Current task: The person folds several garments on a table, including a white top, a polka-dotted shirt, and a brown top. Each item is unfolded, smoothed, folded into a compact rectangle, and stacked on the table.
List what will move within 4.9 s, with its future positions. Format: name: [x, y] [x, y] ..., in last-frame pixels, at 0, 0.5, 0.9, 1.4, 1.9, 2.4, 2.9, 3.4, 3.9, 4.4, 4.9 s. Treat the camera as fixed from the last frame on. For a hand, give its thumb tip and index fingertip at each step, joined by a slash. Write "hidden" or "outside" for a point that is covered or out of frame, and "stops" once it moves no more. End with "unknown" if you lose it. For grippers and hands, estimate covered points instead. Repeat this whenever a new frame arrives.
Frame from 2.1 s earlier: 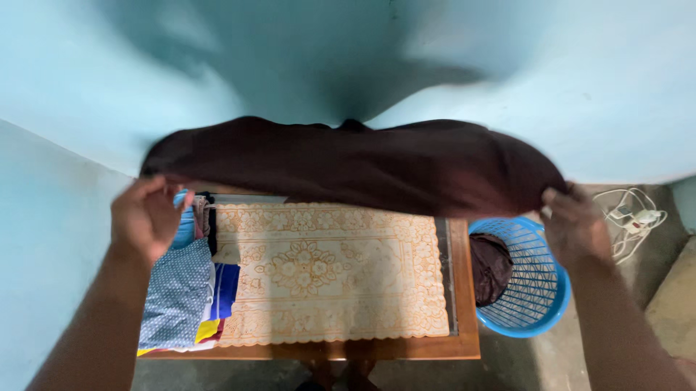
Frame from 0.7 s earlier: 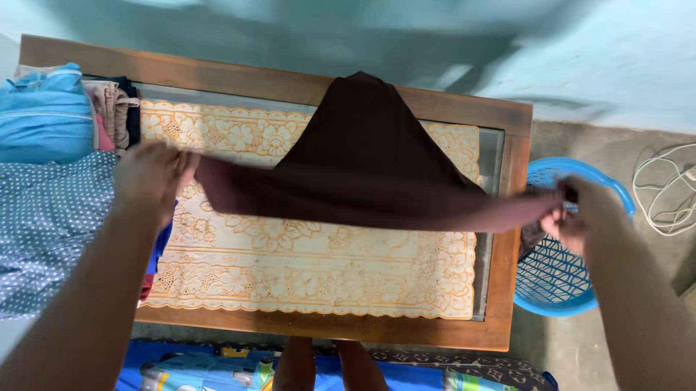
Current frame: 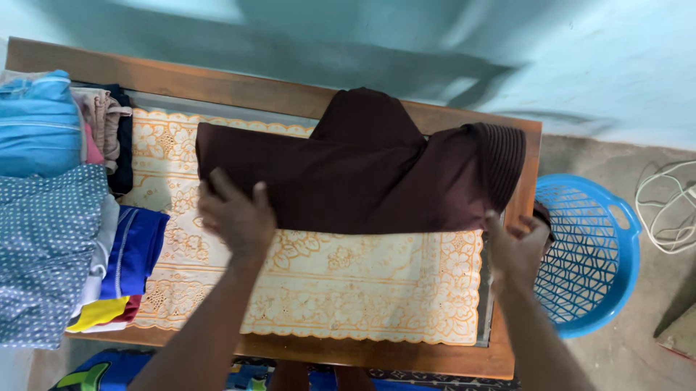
dark brown headscarf with ribbed brim: [364, 179] [359, 186] [361, 191] [372, 179] [405, 186] [401, 192] [376, 217] [382, 206] [293, 254] outside outside
left hand: [270, 188]/[223, 170] [240, 201]/[211, 193] [225, 212]/[202, 203] [243, 227]/[235, 218] [356, 201]/[331, 198] [338, 198]/[333, 203] [321, 156]/[309, 144] [368, 218]/[337, 208] [262, 276]/[276, 239] outside outside
right hand: [489, 216]/[522, 219] [368, 256]/[398, 229] [268, 256]/[279, 187] [363, 176]/[367, 155] [396, 242]/[420, 230] [348, 252]/[349, 231] [392, 257]/[402, 236] [393, 235]/[428, 220] [295, 291]/[297, 264] outside outside

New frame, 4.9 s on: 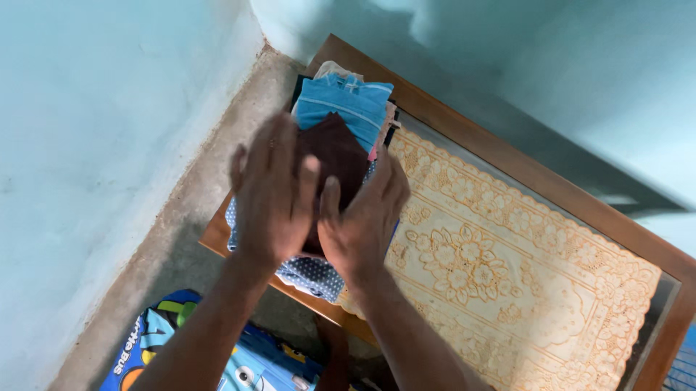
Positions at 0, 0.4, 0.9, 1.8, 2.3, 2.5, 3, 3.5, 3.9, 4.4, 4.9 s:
dark brown headscarf with ribbed brim: [324, 174] [331, 186] stops
dark brown skirt with zipper: outside outside outside outside outside [628, 375] [560, 345] outside outside hidden hidden
left hand: [307, 172]/[283, 130] [302, 187]/[291, 151] [322, 193]/[314, 155] outside [687, 369]/outside [609, 343]/[570, 331] [534, 340]/[510, 325] [654, 387]/[641, 389] outside unknown
right hand: [327, 183]/[370, 151] [321, 182]/[326, 149] [330, 199]/[340, 161] outside outside [607, 379]/[614, 372] [549, 354]/[549, 355] outside outside unknown

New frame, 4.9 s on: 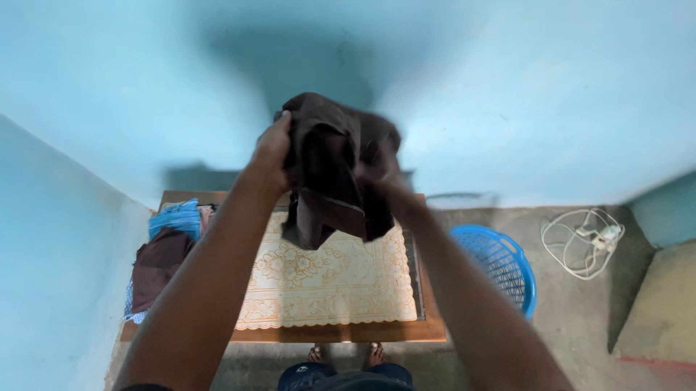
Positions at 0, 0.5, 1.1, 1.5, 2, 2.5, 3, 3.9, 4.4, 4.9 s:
dark brown skirt with zipper: [332, 168] [326, 215] [373, 194] [375, 179] [357, 132] [345, 111] [340, 136] [332, 103] [357, 150] [329, 165]
left hand: [290, 114]/[317, 119] [327, 137]/[336, 158] [302, 163]/[278, 155] [310, 143]/[308, 133] outside/[231, 18] [218, 16]/[218, 19] [249, 89]/[260, 101] [200, 3]/[221, 9] [207, 68]/[208, 66] [215, 82]/[223, 96]
right hand: [367, 169]/[372, 138] [350, 136]/[340, 148] [402, 111]/[386, 90] [412, 97]/[392, 54] [494, 22]/[491, 21] outside outside outside [473, 26]/[454, 10] [445, 22]/[423, 54]

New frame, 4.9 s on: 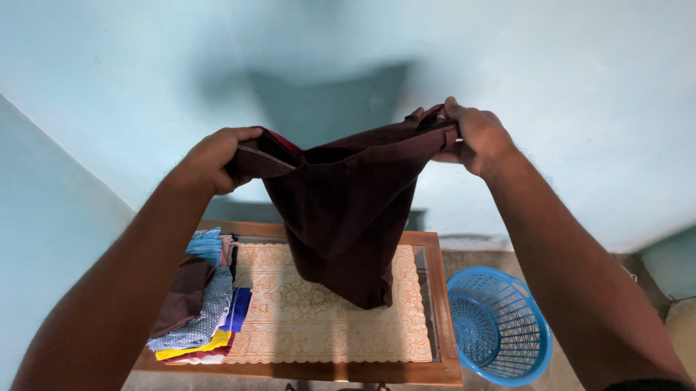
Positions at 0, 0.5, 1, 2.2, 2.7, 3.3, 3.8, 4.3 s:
dark brown skirt with zipper: [348, 206] [357, 212] [346, 210] [362, 213] [368, 196] [373, 180] [362, 322] [366, 308]
left hand: [255, 131]/[260, 142] [262, 143]/[262, 133] [241, 140]/[237, 151] [258, 105]/[255, 124] unknown
right hand: [451, 95]/[432, 117] [439, 130]/[436, 122] [423, 126]/[436, 139] [499, 130]/[478, 122] unknown

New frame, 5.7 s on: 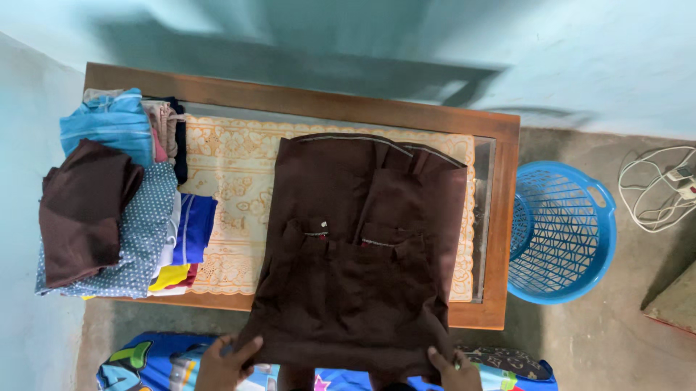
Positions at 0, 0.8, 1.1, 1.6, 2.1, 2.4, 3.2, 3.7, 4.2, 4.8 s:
dark brown skirt with zipper: [359, 255] [359, 182] [359, 182] [359, 182] [359, 182] [359, 182] [359, 179] [335, 176] [338, 185] [331, 174]
left hand: [259, 323]/[254, 320] [351, 177]/[348, 146] [300, 172]/[293, 141] [339, 186]/[332, 152] [407, 191]/[398, 158] [430, 184]/[421, 152] [440, 192]/[431, 163] [317, 184]/[331, 176] [341, 212]/[317, 195] [353, 160]/[350, 138]
right hand: [431, 334]/[439, 338] [356, 178]/[365, 147] [400, 177]/[407, 148] [397, 191]/[406, 160] [436, 222]/[472, 217] [433, 219]/[470, 208] [449, 216]/[453, 209] [347, 210]/[353, 199] [384, 218]/[399, 221] [357, 207]/[375, 194]

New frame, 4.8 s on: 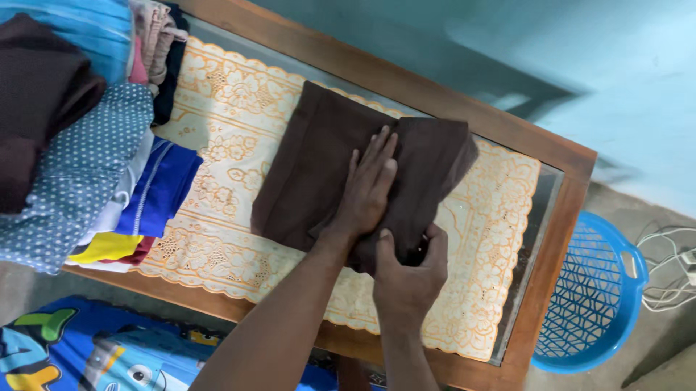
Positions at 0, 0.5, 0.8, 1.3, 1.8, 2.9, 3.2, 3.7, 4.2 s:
dark brown skirt with zipper: [359, 179] [284, 154] [290, 158] [301, 163] [318, 328] [360, 190] [359, 190] outside outside
left hand: [388, 168]/[389, 139] [217, 167]/[235, 165] [284, 202]/[277, 160] [283, 219]/[254, 215] [313, 337]/[269, 287] [361, 199]/[331, 160] [338, 204]/[293, 148] outside outside
right hand: [384, 233]/[412, 222] [250, 204]/[261, 181] [283, 182]/[267, 141] [309, 221]/[340, 222] [379, 346]/[426, 318] [377, 172]/[405, 178] [359, 173]/[361, 156] outside outside/[49, 57]

